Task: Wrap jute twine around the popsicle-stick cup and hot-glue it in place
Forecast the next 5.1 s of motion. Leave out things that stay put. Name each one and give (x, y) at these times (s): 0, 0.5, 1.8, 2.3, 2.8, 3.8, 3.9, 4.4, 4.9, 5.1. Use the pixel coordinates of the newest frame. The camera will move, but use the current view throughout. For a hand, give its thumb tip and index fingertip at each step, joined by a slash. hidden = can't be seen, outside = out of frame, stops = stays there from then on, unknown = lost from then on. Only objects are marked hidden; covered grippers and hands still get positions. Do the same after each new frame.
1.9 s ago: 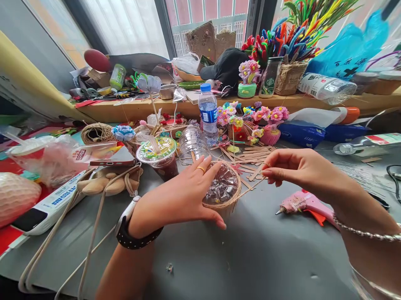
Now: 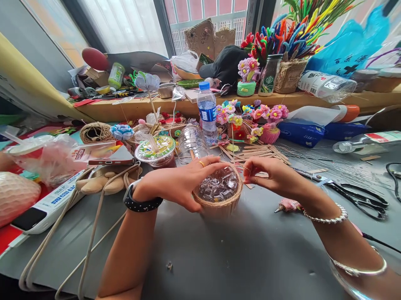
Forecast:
jute twine strand: (242, 181) (243, 179) (244, 174) (245, 174) (245, 173) (244, 178) (244, 181) (246, 189) (242, 184) (242, 183)
left hand: (203, 212)/(229, 165) (232, 206)/(239, 163) (232, 166)/(227, 176) (192, 170)/(182, 184) unknown
right hand: (244, 181)/(246, 179) (244, 181)/(246, 178) (247, 187)/(245, 182) (247, 186)/(246, 182) (247, 186)/(245, 182) (245, 182)/(249, 180) (247, 181)/(249, 180) (252, 185)/(254, 187) (243, 181)/(246, 184) (244, 182)/(247, 184)

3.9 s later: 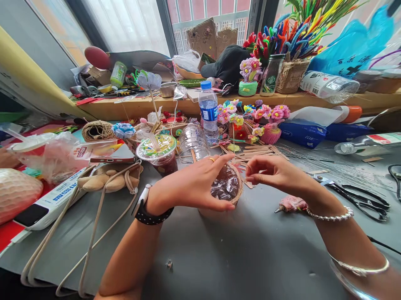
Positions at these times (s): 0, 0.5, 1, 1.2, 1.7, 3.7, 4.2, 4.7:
popsicle-stick cup: (220, 189) (218, 195) (218, 196) (218, 195) (216, 197) stops
pink hot glue gun: (293, 204) (293, 204) (293, 204) (293, 204) (293, 204) (303, 191) (294, 181) (288, 185)
jute twine strand: (244, 180) (247, 188) (243, 183) (242, 182) (249, 194) (240, 182) (238, 179) (238, 180)
left hand: (234, 210)/(237, 159) (214, 224)/(239, 172) (214, 225)/(240, 177) (213, 224)/(240, 177) (227, 212)/(246, 175) (244, 186)/(240, 189) (239, 186)/(233, 187) (239, 184)/(234, 187)
right hand: (247, 181)/(250, 180) (253, 184)/(255, 186) (244, 180)/(247, 183) (244, 181)/(248, 184) (249, 178)/(249, 182) (300, 196)/(316, 204) (283, 194)/(302, 203) (282, 198)/(295, 203)

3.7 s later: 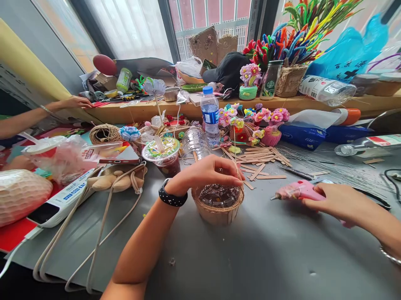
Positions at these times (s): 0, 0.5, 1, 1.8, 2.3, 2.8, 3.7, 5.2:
pink hot glue gun: (302, 192) (292, 181) (287, 185) (290, 184) (291, 182) (291, 180) (291, 178) (279, 189)
right hand: (299, 197)/(315, 204) (282, 194)/(300, 203) (281, 197)/(294, 203) (283, 196)/(300, 204) (286, 195)/(302, 204) (287, 194)/(300, 203) (284, 191)/(299, 202) (275, 171)/(268, 181)

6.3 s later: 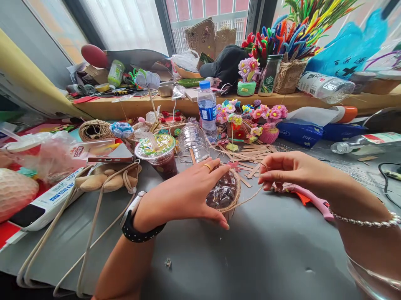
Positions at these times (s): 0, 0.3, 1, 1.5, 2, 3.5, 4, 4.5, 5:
jute twine strand: (251, 197) (252, 200) (249, 201) (247, 195) (245, 190) (246, 181) (249, 184) (250, 181) (250, 180)
left hand: (232, 230)/(233, 169) (231, 227)/(232, 169) (217, 218)/(236, 172) (214, 218)/(237, 173) (215, 216)/(238, 174) (218, 227)/(229, 165) (209, 213)/(229, 166) (202, 209)/(235, 166) (222, 178)/(231, 163)
right hand: (262, 178)/(262, 177) (260, 176)/(260, 179) (262, 209)/(256, 201) (255, 190)/(268, 193) (249, 186)/(262, 186) (249, 181)/(253, 182) (252, 187)/(256, 188) stops

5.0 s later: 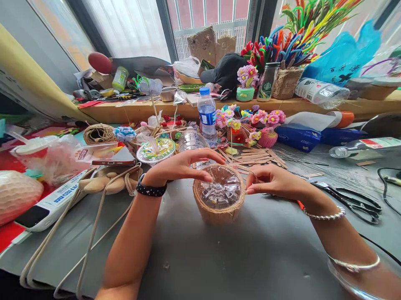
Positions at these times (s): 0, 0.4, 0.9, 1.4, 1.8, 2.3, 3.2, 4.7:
jute twine strand: (247, 183) (247, 183) (243, 190) (240, 189) (240, 189) (241, 185) (243, 184) (250, 193)
left hand: (219, 181)/(228, 166) (246, 220)/(230, 167) (230, 214)/(236, 168) (225, 214)/(236, 170) (228, 216)/(246, 174) (232, 171)/(240, 171) (223, 154)/(214, 166) (245, 189)/(233, 197)
right hand: (247, 192)/(250, 193) (248, 191)/(253, 192) (246, 196)/(250, 197) (240, 196)/(245, 198) (241, 196)/(247, 198) (240, 195)/(246, 197) (241, 197)/(246, 198) (259, 195)/(247, 194)

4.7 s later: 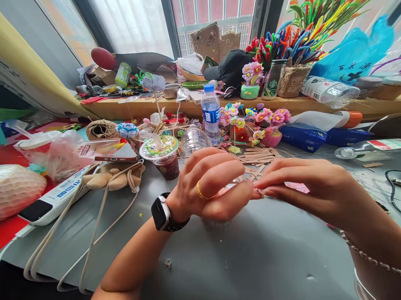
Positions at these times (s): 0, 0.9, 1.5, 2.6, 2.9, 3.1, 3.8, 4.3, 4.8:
popsicle-stick cup: (219, 200) (219, 200) (219, 200) (221, 194) (219, 192) (219, 192) (217, 192) stops
jute twine strand: (258, 193) (256, 190) (256, 186) (245, 199) (243, 198) (243, 194) (245, 184) (248, 182) (251, 177)
left hand: (253, 189)/(241, 196) (255, 187)/(244, 179) (233, 158)/(232, 155) (223, 211)/(242, 173) (215, 210)/(239, 174) (215, 209)/(241, 175) (214, 210)/(238, 180) (219, 174)/(218, 179) (254, 187)/(247, 178)
right hand: (267, 195)/(254, 194) (281, 182)/(279, 182) (279, 156)/(283, 166) (254, 203)/(249, 199) (254, 197)/(257, 202) (251, 189)/(254, 194) (256, 176)/(256, 177) (259, 174)/(258, 177) (260, 170)/(255, 169)

